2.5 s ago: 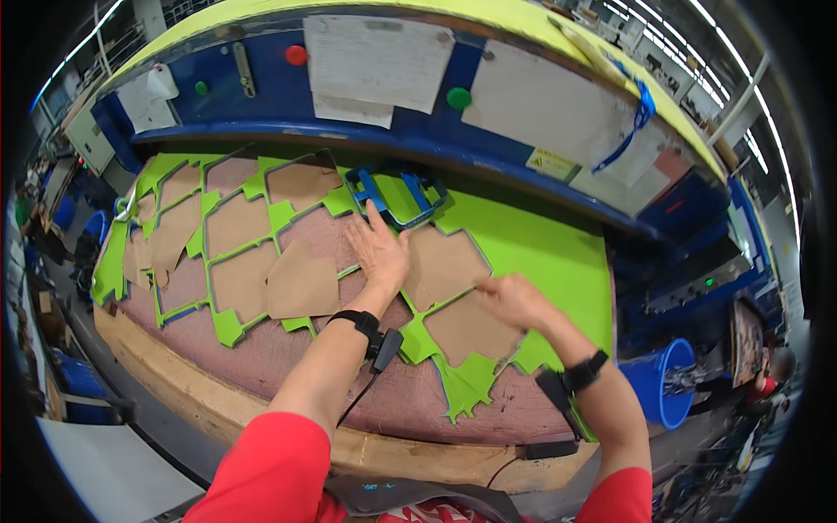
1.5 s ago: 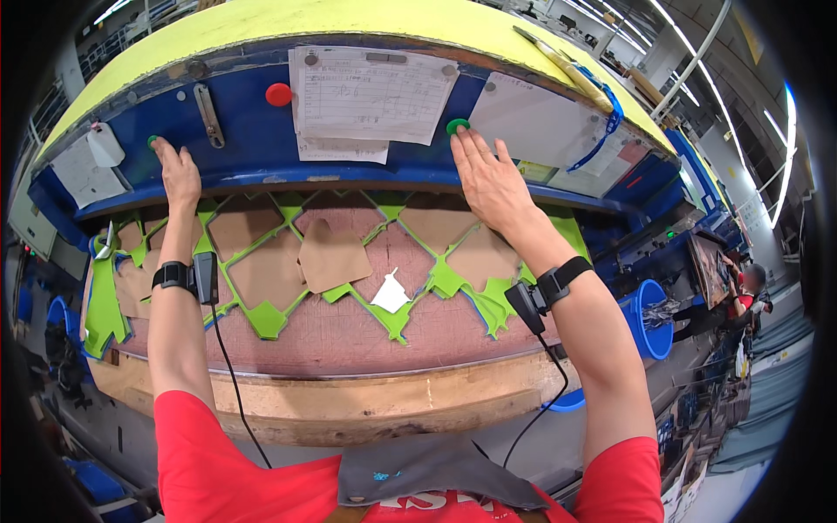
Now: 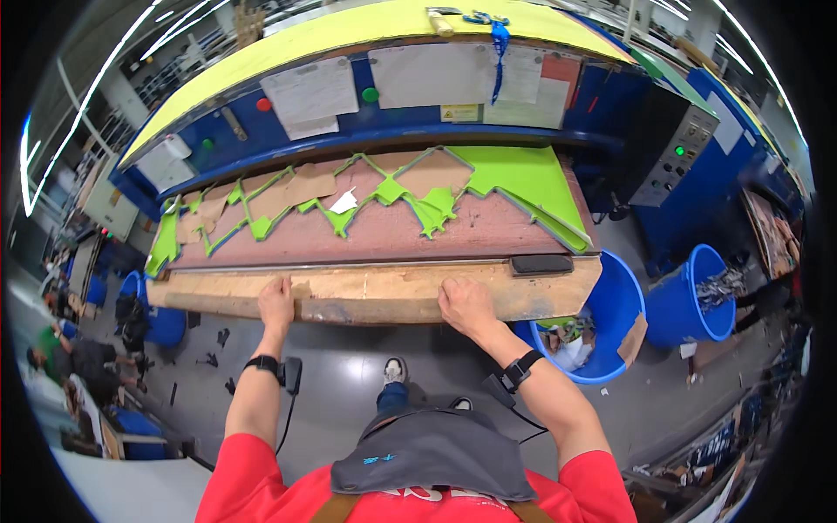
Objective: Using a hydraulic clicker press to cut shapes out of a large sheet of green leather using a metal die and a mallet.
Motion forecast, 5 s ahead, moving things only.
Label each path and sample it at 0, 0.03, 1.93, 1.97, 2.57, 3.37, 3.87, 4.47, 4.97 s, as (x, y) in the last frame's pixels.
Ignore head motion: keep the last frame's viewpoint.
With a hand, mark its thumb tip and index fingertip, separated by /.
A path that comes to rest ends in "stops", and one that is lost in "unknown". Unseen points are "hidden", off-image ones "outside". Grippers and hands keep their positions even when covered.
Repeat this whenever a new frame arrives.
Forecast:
mallet with yellowish handle: (441, 20) (441, 20) (441, 20) (441, 20) (441, 20) (410, 34) (404, 171) (413, 172) (404, 11)
large layered green leather sheet: (388, 194) (388, 193) (370, 186) stops
sliding wooden press table with reddish cutting board: (373, 238) (373, 239) (323, 173) stops
left hand: (288, 277)/(285, 288) (289, 277)/(285, 288) (330, 158)/(333, 146) (330, 159)/(333, 146) (329, 155)/(334, 140) (340, 149)/(344, 140) stops
right hand: (441, 294)/(447, 296) (441, 293)/(447, 295) (339, 161)/(357, 152) (340, 161)/(357, 153) (354, 115)/(365, 114) (426, 59)/(430, 58) (432, 194)/(442, 190) (435, 196)/(446, 191) (409, 6)/(412, 15)

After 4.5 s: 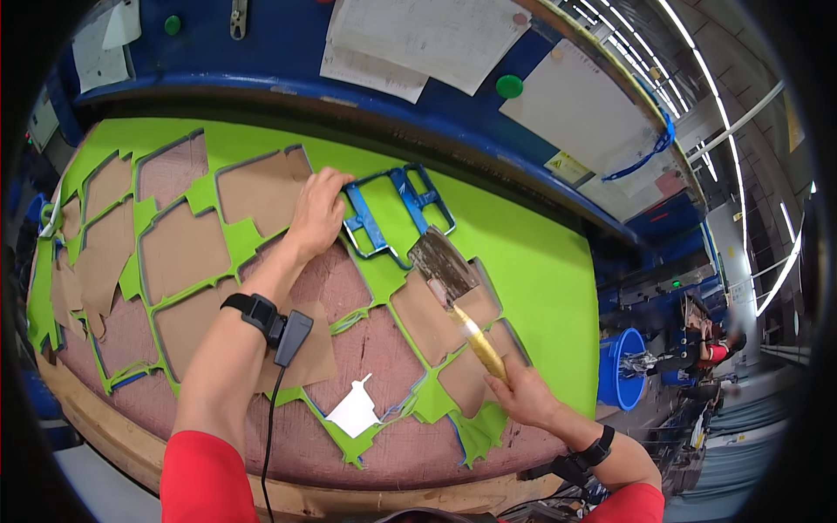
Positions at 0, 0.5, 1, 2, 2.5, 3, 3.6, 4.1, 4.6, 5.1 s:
blue metal cutting die: (396, 213) (393, 217) (384, 212) (487, 257) (509, 381) (442, 431) (470, 448) (466, 441) (491, 461) (542, 451)
mallet with yellowish handle: (462, 311) (626, 59) (619, 56) stops
bundle of cut green leather pieces: hidden hidden hidden hidden hidden (441, 427) (459, 429) (424, 420) (412, 404) (121, 368)
left hand: (336, 197)/(349, 178) (333, 200)/(346, 185) (310, 196)/(327, 162) (313, 201)/(331, 164) (396, 247)/(410, 212) (433, 467)/(444, 425) (452, 428)/(467, 425) (435, 422)/(440, 410) (414, 421)/(413, 422) (116, 398)/(129, 363)
right hand: (490, 376)/(504, 370) (646, 66)/(628, 74) (364, 197)/(362, 183) (532, 220)/(535, 211) (579, 339)/(584, 337) (475, 371)/(472, 374) (467, 458)/(457, 449) (470, 440)/(454, 441) (483, 466)/(475, 464) (531, 471)/(526, 472)

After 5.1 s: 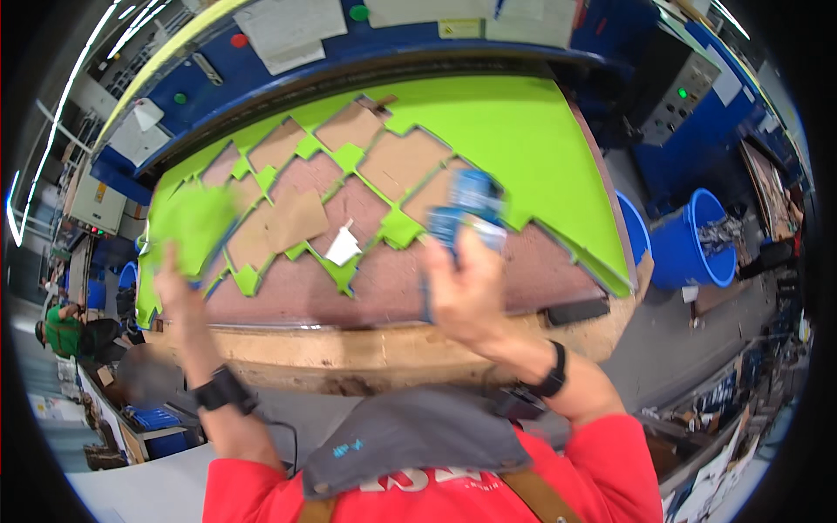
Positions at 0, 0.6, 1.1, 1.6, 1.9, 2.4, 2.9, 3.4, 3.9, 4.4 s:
blue metal cutting die: (464, 229) (469, 186) stops
bundle of cut green leather pieces: (191, 229) (223, 334) (205, 471) (231, 474) (258, 501) (274, 521) stops
left hand: (185, 241)/(197, 231) (213, 346)/(207, 331) (186, 514)/(188, 463) (239, 485)/(235, 477) (262, 508)/(263, 504) (276, 522)/(280, 522) (287, 522)/(294, 522) outside stops
right hand: (426, 231)/(438, 244) (385, 275)/(374, 229) (201, 458)/(188, 438) (213, 465)/(218, 457) (239, 492)/(242, 485) (259, 519)/(260, 512) stops

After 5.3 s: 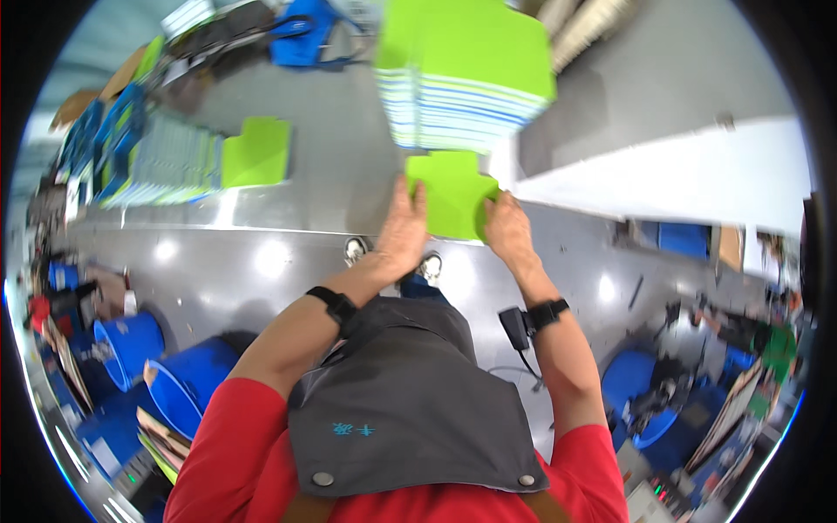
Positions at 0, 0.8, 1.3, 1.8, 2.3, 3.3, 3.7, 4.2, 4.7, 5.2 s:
blue metal cutting die: hidden (214, 506) (214, 506) (214, 506) (225, 502) (174, 494) (184, 498) (193, 491) stops
sliding wooden press table with reddish cutting board: outside outside (259, 505) (258, 504) (252, 506) (223, 492) stops
left hand: (433, 206)/(411, 177) (143, 353)/(161, 354) (211, 457)/(213, 456) (215, 459)/(221, 457) (208, 458)/(214, 458) (193, 500)/(189, 503) (196, 493)/(196, 497) (198, 481)/(200, 488) stops
right hand: (490, 204)/(500, 202) (267, 205)/(276, 205) (151, 397)/(153, 391) (169, 474)/(169, 473) (216, 492)/(216, 491) (166, 484)/(167, 485) (179, 496)/(182, 499) (180, 489)/(182, 493) (178, 480)/(183, 481) (178, 479)/(182, 481)

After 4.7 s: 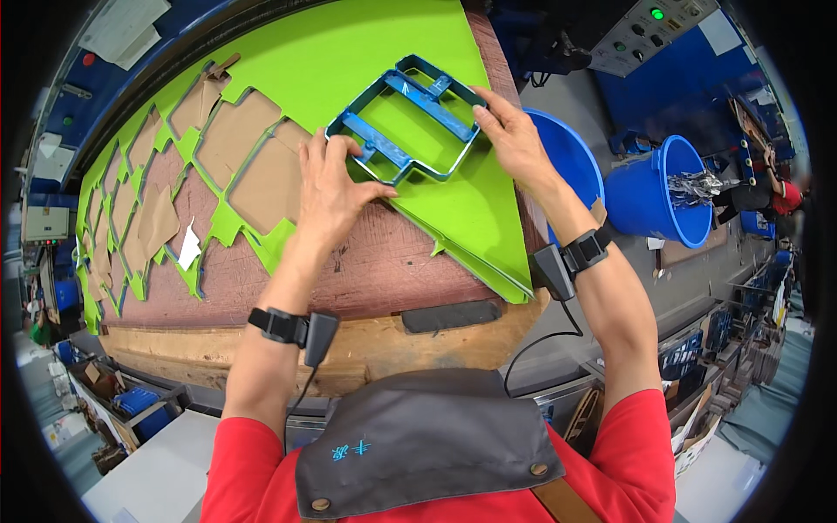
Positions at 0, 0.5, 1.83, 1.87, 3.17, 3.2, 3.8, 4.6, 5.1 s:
blue metal cutting die: (407, 123) (410, 126) (410, 132) (410, 132) (399, 106) (401, 101) (423, 96) (404, 137) (408, 129)
left hand: (381, 189)/(355, 152) (386, 191)/(355, 156) (380, 191)/(335, 134) (379, 192)/(334, 134) (384, 204)/(349, 164) (384, 204)/(349, 163) (388, 201)/(354, 162) (387, 200)/(346, 160) (380, 193)/(350, 134)
right hand: (477, 111)/(474, 94) (481, 112)/(477, 94) (495, 118)/(491, 101) (494, 118)/(491, 101) (446, 96)/(438, 60) (448, 89)/(440, 55) (461, 79)/(459, 51) (446, 122)/(441, 90) (515, 129)/(521, 103)

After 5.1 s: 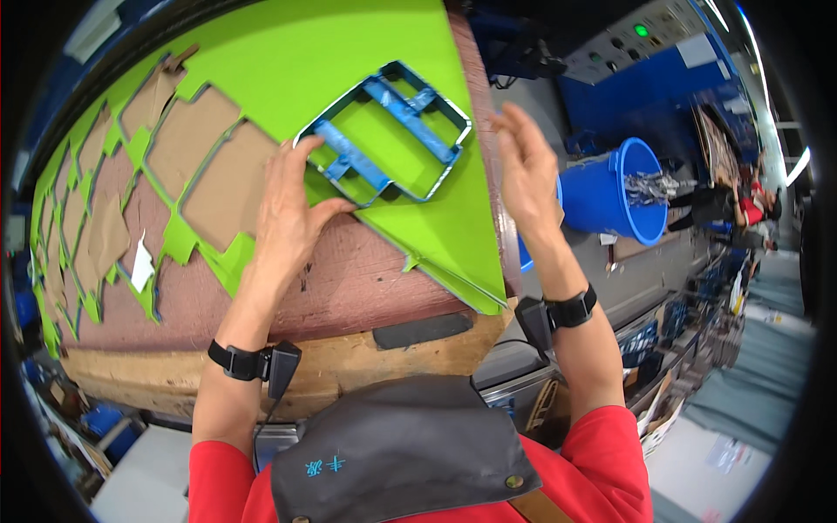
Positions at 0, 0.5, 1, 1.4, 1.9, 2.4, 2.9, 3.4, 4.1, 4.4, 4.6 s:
blue metal cutting die: (382, 136) (362, 132) (325, 141) (318, 146) (320, 150) (306, 156) (303, 162) (305, 159) (350, 145) (377, 135) (377, 137)
large layered green leather sheet: (249, 137) (248, 132) (236, 114) (235, 113) (240, 118) (244, 109) (247, 109) (253, 103) (255, 129) stops
left hand: (348, 203)/(318, 139) (314, 199)/(303, 162) (292, 208)/(272, 171) (292, 211)/(266, 170) (292, 212)/(264, 174) (283, 216)/(259, 178) (286, 225)/(257, 184) (293, 221)/(259, 182) (297, 218)/(284, 177) (330, 210)/(312, 166) (334, 207)/(318, 165)
right hand: (494, 140)/(501, 113) (462, 156)/(464, 140) (449, 195)/(457, 163) (457, 176)/(459, 156) (463, 159)/(458, 143) (460, 183)/(458, 149) (455, 186)/(460, 151) (455, 186)/(458, 151) (466, 157)/(473, 123) (451, 141)/(458, 112) unknown

